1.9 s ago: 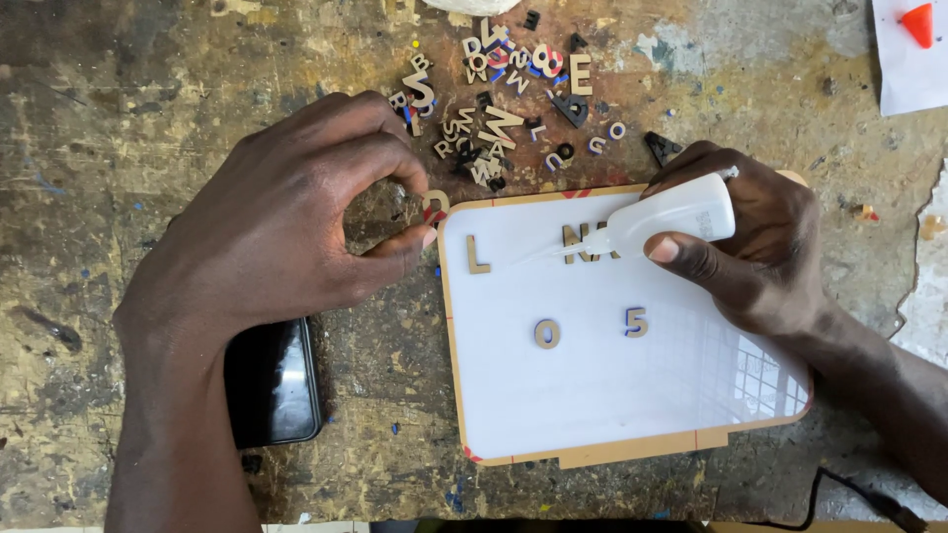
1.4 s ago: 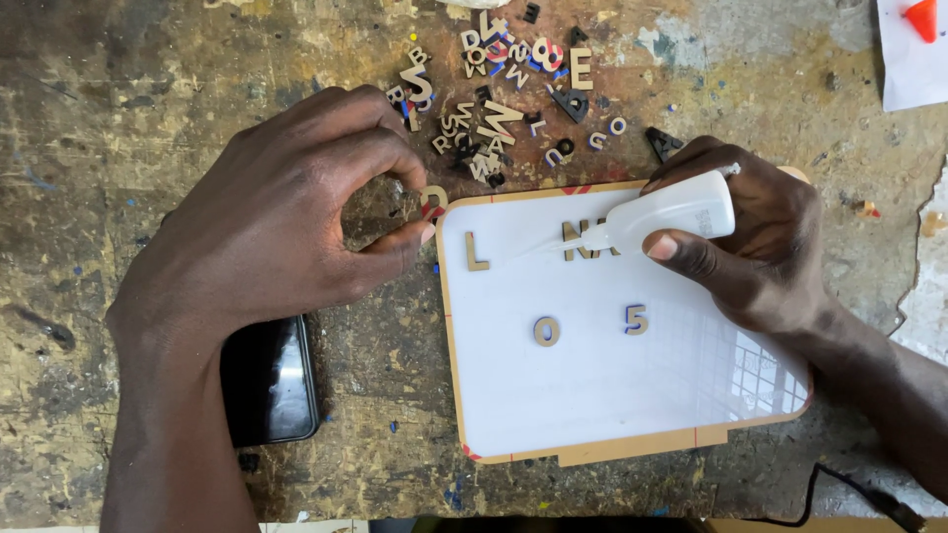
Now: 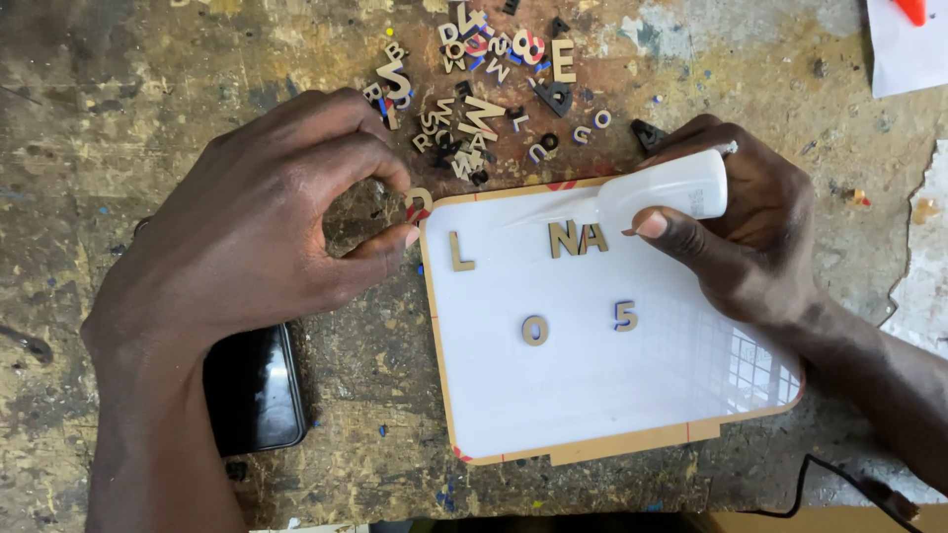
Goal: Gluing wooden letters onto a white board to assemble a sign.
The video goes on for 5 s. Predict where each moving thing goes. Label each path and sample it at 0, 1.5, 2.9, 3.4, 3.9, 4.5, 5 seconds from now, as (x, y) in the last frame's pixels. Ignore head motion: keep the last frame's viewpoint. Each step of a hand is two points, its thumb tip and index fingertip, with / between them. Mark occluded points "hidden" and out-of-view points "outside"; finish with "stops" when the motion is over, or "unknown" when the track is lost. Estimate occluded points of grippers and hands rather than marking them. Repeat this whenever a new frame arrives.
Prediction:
white glue bottle: (662, 194) (720, 134) (803, 43) (743, 55) stops
wooden letter P with red marks: (418, 206) (476, 238) (501, 242) (503, 240) (505, 238) (501, 241) (499, 244)
left hand: (407, 236)/(405, 188) (465, 270)/(456, 219) (497, 260)/(492, 231) (499, 258)/(491, 236) (501, 255)/(488, 236) (498, 258)/(481, 237) (494, 265)/(476, 236)
right hand: (641, 218)/(650, 178) (730, 145)/(725, 130) (761, 68)/outside (716, 71)/(754, 32) (712, 75)/(780, 6) (624, 253)/(601, 225) (546, 267)/(520, 247)

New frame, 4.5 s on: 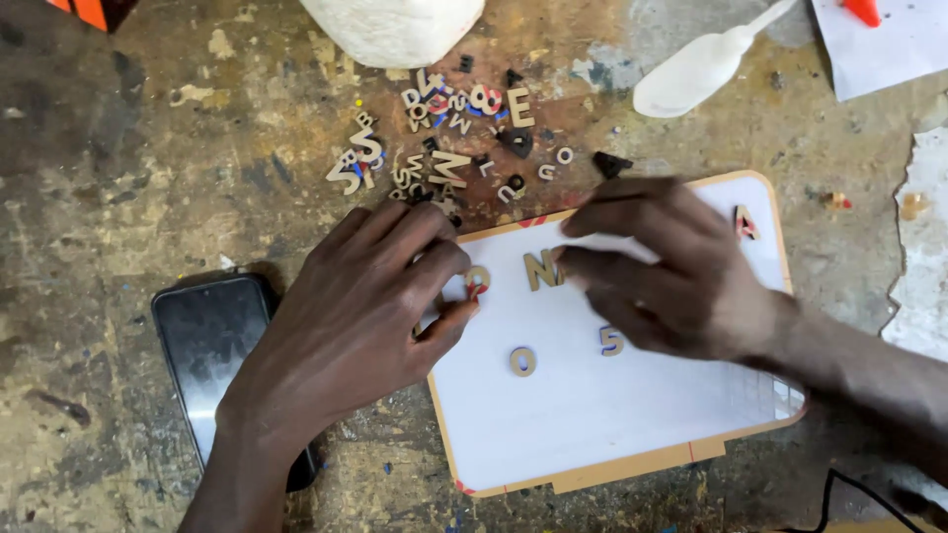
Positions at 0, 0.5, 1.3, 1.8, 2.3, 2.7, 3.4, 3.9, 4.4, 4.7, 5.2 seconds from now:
right hand: (588, 285)/(566, 260) (521, 302)/(493, 286) stops

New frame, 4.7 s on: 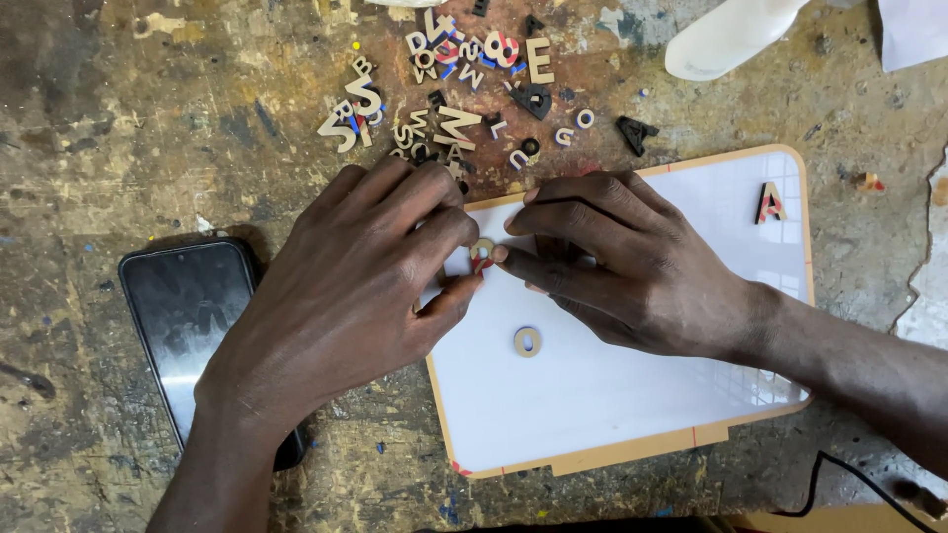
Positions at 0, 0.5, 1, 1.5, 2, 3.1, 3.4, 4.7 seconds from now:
left hand: (479, 274)/(464, 240) (483, 274)/(465, 243) (467, 259)/(467, 248) (471, 249)/(464, 245) (468, 242)/(457, 247) (470, 245)/(474, 239) (471, 247)/(468, 244) (462, 236)/(468, 237)

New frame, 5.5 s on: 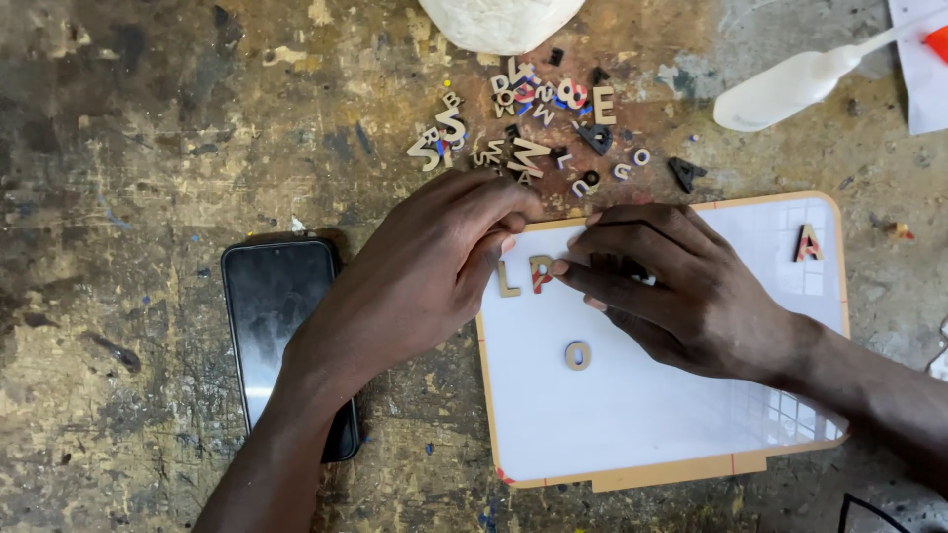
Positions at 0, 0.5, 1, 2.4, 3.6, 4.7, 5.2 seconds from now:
plain wooden letter P: (595, 139) (595, 139) (595, 139) (595, 139) (595, 139) hidden (586, 228)
left hand: (506, 238)/(539, 220) (522, 259)/(513, 266) (534, 255)/(530, 256) (510, 266)/(544, 271) (523, 262)/(552, 288) (580, 144)/(588, 131) (582, 251)/(572, 226)
right hand: (599, 304)/(559, 270) (591, 300)/(554, 273) (584, 302)/(553, 281) (602, 314)/(568, 298) (650, 323)/(595, 284) (725, 212)/(701, 192) (615, 266)/(613, 222)

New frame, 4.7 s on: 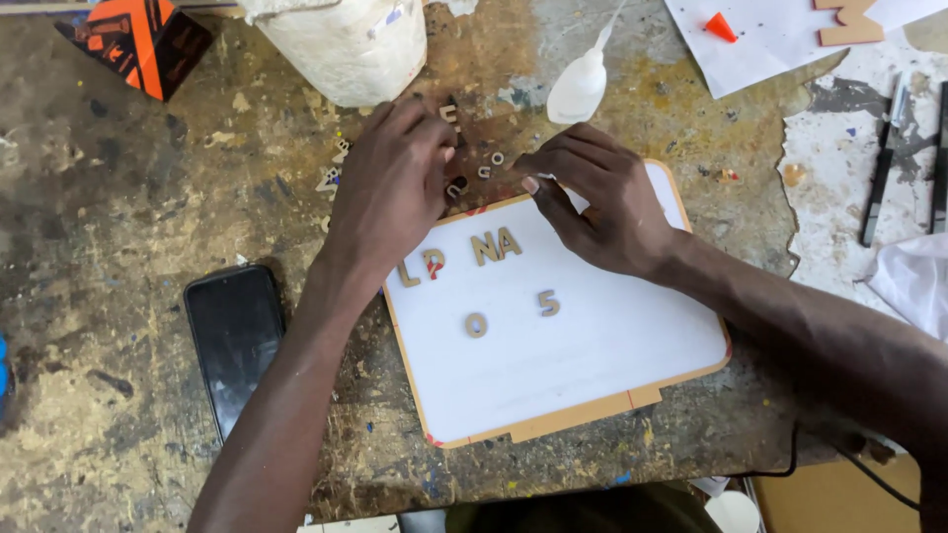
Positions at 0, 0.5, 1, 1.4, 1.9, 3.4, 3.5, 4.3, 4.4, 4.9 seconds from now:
white glue bottle: (578, 87) (578, 87) (578, 87) (578, 87) (578, 87) (578, 87) (578, 87) (579, 89) (582, 88) (739, 147)
plain wooden letter P: hidden (451, 217) (430, 263) (431, 262) (433, 263) (434, 261) (433, 260) (492, 250) (527, 238) (576, 222)
left hand: (445, 156)/(448, 145) (435, 230)/(422, 213) (406, 283)/(406, 251) (414, 285)/(412, 247) (412, 286)/(411, 249) (424, 274)/(414, 243) (425, 276)/(415, 247) (489, 275)/(491, 244) (519, 258)/(518, 228) (567, 241)/(567, 213)
right hand: (534, 181)/(516, 171) (456, 236)/(444, 203) (432, 263)/(422, 249) (431, 261)/(423, 244) (431, 264)/(425, 244) (439, 258)/(430, 242) (438, 258)/(429, 244) (562, 129)/(585, 50) (565, 113)/(587, 88) (725, 169)/(720, 157)

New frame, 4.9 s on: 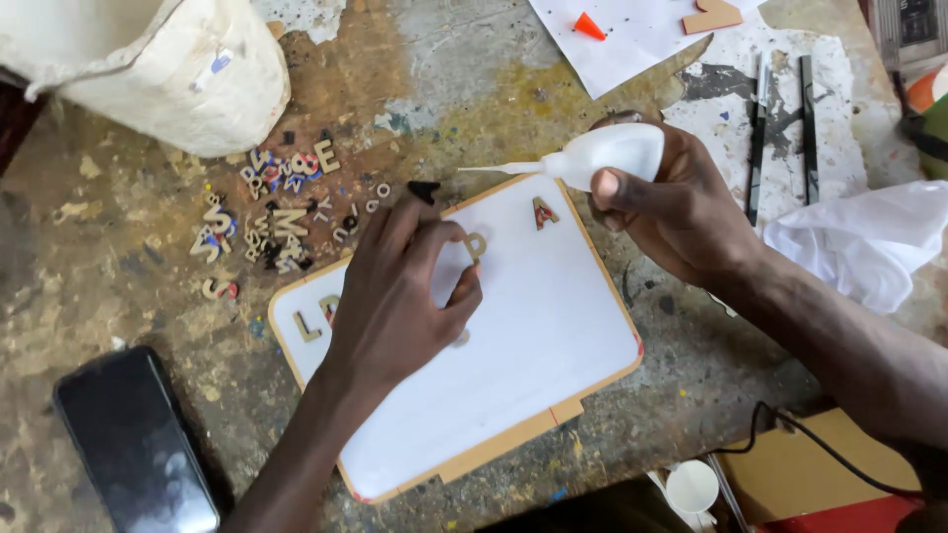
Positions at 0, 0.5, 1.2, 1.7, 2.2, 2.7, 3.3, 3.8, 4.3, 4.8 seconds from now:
white glue bottle: (607, 155) (602, 170) (601, 173) (600, 175) (599, 175) (597, 171) (600, 165) (610, 163) (602, 171) (621, 133)
right hand: (592, 183)/(591, 168) (589, 186)/(595, 185) (584, 185)/(586, 183) (581, 188)/(584, 183) (580, 190)/(593, 187) (580, 185)/(595, 186) (580, 178)/(596, 180) (591, 176)/(607, 174) (586, 184)/(595, 180) (620, 140)/(619, 131)

